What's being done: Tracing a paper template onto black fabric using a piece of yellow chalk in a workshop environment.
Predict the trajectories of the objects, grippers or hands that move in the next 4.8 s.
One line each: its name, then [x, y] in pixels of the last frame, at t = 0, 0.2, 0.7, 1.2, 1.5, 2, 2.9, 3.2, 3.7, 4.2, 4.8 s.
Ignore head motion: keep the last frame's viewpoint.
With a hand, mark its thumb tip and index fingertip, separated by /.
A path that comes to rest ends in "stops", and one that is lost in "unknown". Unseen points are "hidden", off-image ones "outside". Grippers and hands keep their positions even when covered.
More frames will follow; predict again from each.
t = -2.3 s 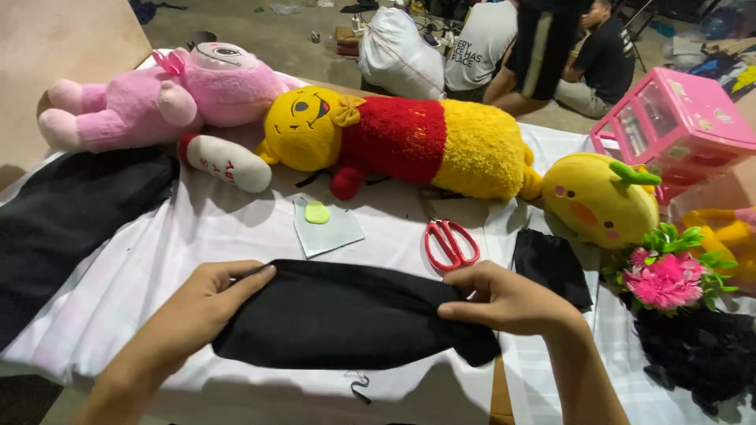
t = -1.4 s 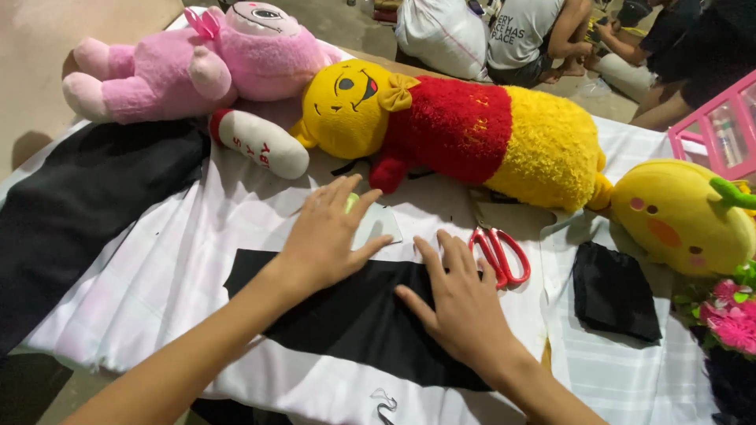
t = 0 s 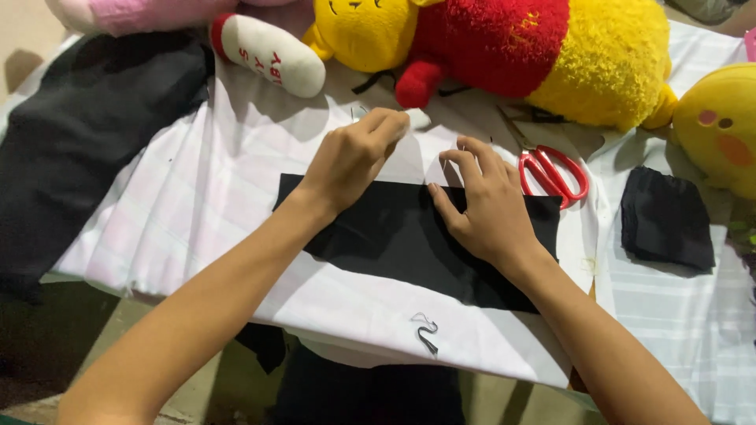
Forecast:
black fabric strip: [408, 234] [408, 234] [408, 234] [408, 234] [408, 234] [408, 234] [395, 229] [406, 236] [398, 233] [412, 244] [398, 247]
white vest-shaped paper template: [396, 132] [393, 136] [410, 156] [441, 177] [441, 172] [465, 157] [449, 153] [464, 140] [510, 132] [537, 136] [564, 154]
yellow chalk: hidden hidden hidden [426, 178] [430, 181] [425, 186] [375, 176] [402, 195] [388, 189] [405, 200] [392, 203]
left hand: [393, 129]/[402, 124] [383, 146]/[405, 129] [415, 157]/[431, 141] [435, 184]/[451, 181] [441, 191]/[459, 188] [452, 242]/[467, 174] [374, 238]/[374, 163] [398, 259]/[400, 182] [384, 250]/[386, 174] [400, 258]/[403, 183] [415, 268]/[428, 196]
right hand: [429, 186]/[442, 157] [431, 191]/[444, 159] [435, 189]/[446, 165] [469, 183]/[461, 175] [472, 176]/[470, 197] [498, 168]/[491, 183] [474, 175]/[466, 182] [491, 166]/[484, 171] [541, 152]/[527, 165] [570, 157]/[558, 158] [591, 180]/[569, 186]

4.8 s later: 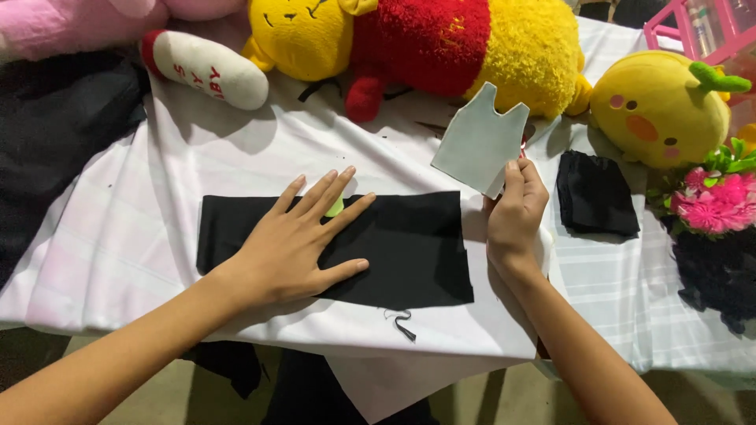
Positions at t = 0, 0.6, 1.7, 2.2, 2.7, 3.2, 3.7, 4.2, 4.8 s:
black fabric strip: [339, 247] [334, 247] [322, 221] [317, 224] stops
white vest-shaped paper template: [483, 144] [455, 145] [431, 138] [391, 176] [375, 214] stops
yellow chalk: [332, 204] [314, 196] [314, 196] [298, 161] [300, 174] [298, 166] [347, 181] [405, 190] [393, 211]
left hand: [363, 265]/[369, 194] [362, 273]/[378, 198] [374, 238]/[384, 177] [333, 179]/[326, 167] [312, 186]/[315, 167] [312, 179]/[327, 144] [342, 199]/[346, 183] [404, 200]/[393, 187] [384, 180]/[408, 153]
right hand: [514, 165]/[496, 172] [492, 165]/[471, 171] [466, 151]/[453, 163] [433, 181]/[429, 144] [418, 202]/[422, 220] [411, 197]/[413, 218] [408, 208]/[408, 201] [415, 199]/[411, 194] [405, 210]/[400, 204]

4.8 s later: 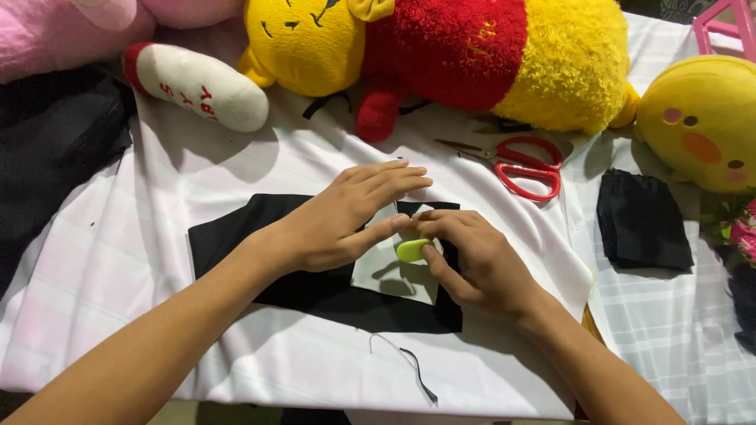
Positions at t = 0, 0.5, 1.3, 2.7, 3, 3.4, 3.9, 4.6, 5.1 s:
black fabric strip: [328, 261] [328, 261] [328, 261] [321, 249] stops
white vest-shaped paper template: [397, 260] [408, 282] [409, 279] [410, 262] [410, 261] stops
yellow chalk: [413, 250] [416, 272] [435, 223] [445, 196] [444, 197] [443, 203] [444, 207] [443, 213] [447, 201]
left hand: [405, 218]/[431, 181] [411, 227]/[415, 193] [395, 220]/[388, 208] [407, 268]/[411, 217] [398, 266]/[410, 228] [402, 299]/[416, 253] [395, 297]/[416, 253] [398, 304]/[417, 247] [401, 303]/[419, 250]
right hand: [427, 248]/[420, 239] [426, 266]/[420, 263] [447, 218]/[443, 217] [453, 201]/[455, 196] [455, 199]/[459, 197] [449, 207]/[454, 203] [451, 209]/[460, 215] [449, 225]/[451, 175] [449, 209]/[448, 178]

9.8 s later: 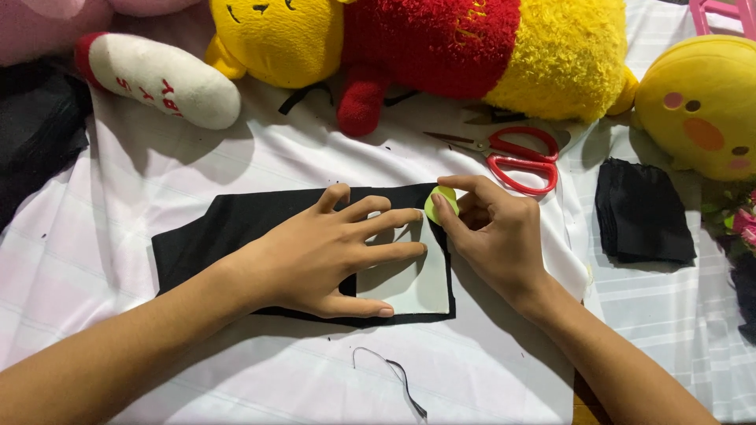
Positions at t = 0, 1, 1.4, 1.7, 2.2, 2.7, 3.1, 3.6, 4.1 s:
yellow chalk: [441, 205] [441, 206] [446, 220] [452, 232] [460, 239] [459, 225] [452, 234] [449, 227] [448, 216]
right hand: [436, 203]/[440, 184] [435, 205]/[441, 189] [441, 220]/[442, 204] [447, 235]/[446, 219] [455, 247]/[454, 229] [455, 227]/[454, 210] [446, 237]/[443, 221] [442, 229]/[441, 214] [440, 216]/[442, 199]

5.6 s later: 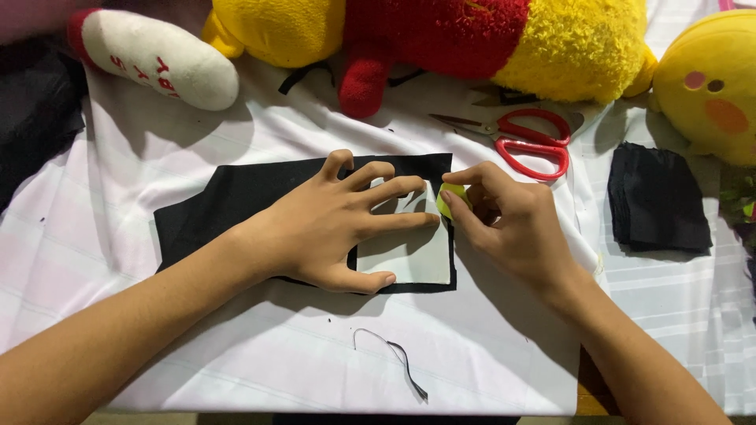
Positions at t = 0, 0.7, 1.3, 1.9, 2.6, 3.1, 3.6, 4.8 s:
yellow chalk: [452, 201] [458, 209] [462, 221] [462, 222] [462, 251] [479, 235] [469, 230] [462, 221]
left hand: [385, 275]/[429, 216] [384, 275]/[427, 217] [385, 272]/[435, 225] [387, 272]/[435, 225] [386, 275]/[433, 226] [388, 275]/[437, 223] [385, 279]/[437, 243] [390, 278]/[440, 239]
right hand: [447, 202]/[446, 183] [454, 216]/[448, 194] [456, 218]/[458, 207] [456, 221]/[461, 214] [452, 256]/[461, 253] [476, 229]/[481, 223] [462, 222]/[469, 217] [454, 214]/[463, 210]

